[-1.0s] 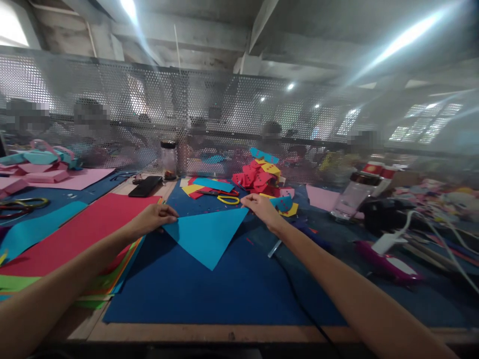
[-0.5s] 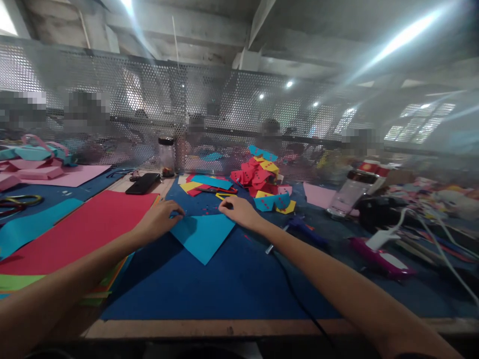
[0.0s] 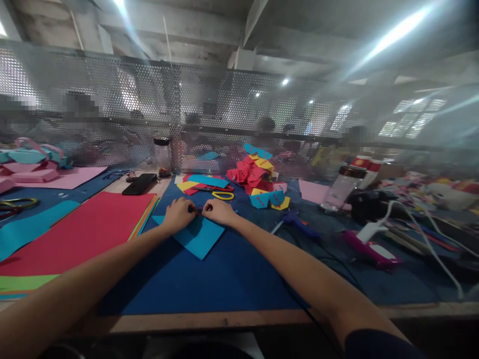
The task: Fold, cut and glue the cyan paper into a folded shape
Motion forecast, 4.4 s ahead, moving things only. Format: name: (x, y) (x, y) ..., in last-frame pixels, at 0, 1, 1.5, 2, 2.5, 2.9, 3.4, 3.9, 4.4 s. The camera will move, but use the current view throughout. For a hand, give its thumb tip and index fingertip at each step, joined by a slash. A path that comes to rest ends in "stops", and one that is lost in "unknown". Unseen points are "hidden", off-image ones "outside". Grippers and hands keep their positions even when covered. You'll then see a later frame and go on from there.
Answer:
right hand: (205, 213)/(204, 214) (209, 214)/(207, 212) (208, 211)/(210, 210) (213, 211)/(215, 209) (220, 211)/(222, 210) (228, 213)/(226, 212) (229, 210)/(229, 209) (226, 210)/(225, 210) (218, 215)/(221, 211)

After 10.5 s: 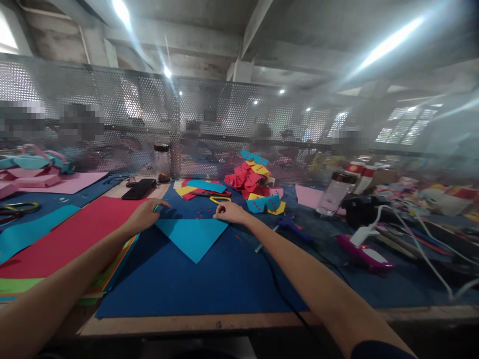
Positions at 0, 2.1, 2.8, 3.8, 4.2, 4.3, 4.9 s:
right hand: (213, 217)/(216, 215) (212, 215)/(214, 212) (219, 217)/(219, 214) (224, 217)/(223, 214) (224, 216)/(223, 213) (224, 216)/(223, 213) (222, 209)/(222, 209)

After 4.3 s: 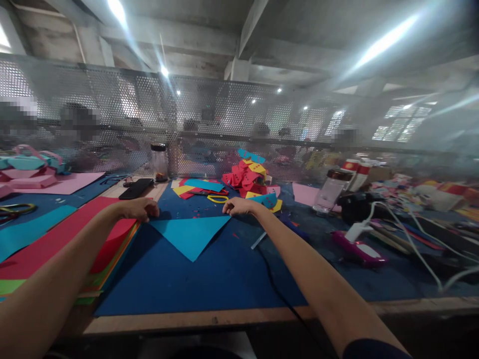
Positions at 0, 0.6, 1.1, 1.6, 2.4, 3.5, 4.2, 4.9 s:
cyan paper sheet with diagonal fold: (192, 234) (192, 234) (192, 235) (200, 234) (210, 237) (216, 232) (212, 236) (206, 237)
left hand: (143, 220)/(155, 218) (142, 220)/(155, 220) (146, 223)/(154, 221) (159, 220)/(160, 218) (182, 197)/(183, 199) (193, 191)/(194, 192) (195, 197)/(194, 200) (184, 193)/(185, 194)
right hand: (221, 214)/(221, 212) (220, 207)/(219, 207) (212, 206)/(208, 209) (206, 214)/(205, 215) (184, 213)/(190, 196) (199, 187)/(196, 187) (199, 195)/(197, 197) (195, 206)/(195, 200)

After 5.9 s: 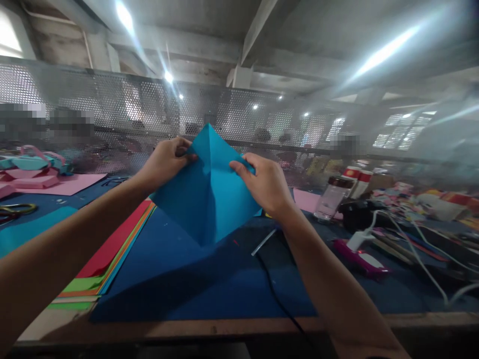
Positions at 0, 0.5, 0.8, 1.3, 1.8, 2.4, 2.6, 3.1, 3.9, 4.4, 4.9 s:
cyan paper sheet with diagonal fold: (207, 189) (194, 245) (196, 248) stops
left hand: (197, 158)/(196, 153) (177, 215)/(180, 208) (184, 225)/(190, 223) (184, 224)/(194, 218) stops
right hand: (229, 162)/(236, 171) (208, 209)/(215, 219) (210, 212)/(215, 220) (206, 212)/(211, 221) (207, 215)/(210, 221) (197, 208)/(202, 213) (196, 209)/(200, 212) (197, 209)/(200, 210) (196, 207)/(201, 205) stops

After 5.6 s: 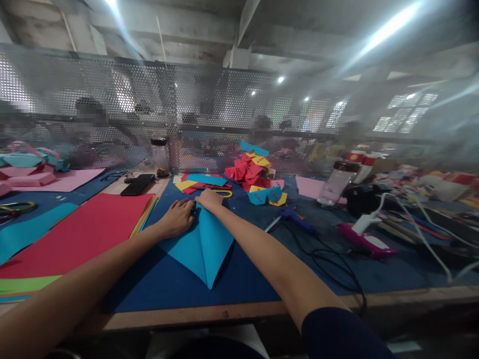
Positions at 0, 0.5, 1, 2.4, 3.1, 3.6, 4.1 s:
cyan paper sheet with diagonal fold: (201, 239) (200, 238) (200, 238) (201, 239) (201, 236) (197, 229) (189, 219)
left hand: (196, 217)/(197, 208) (195, 217)/(197, 208) (192, 215)/(196, 208) (187, 218)/(195, 214) (188, 212)/(191, 200) (185, 204)/(182, 192) (177, 193)/(178, 194)

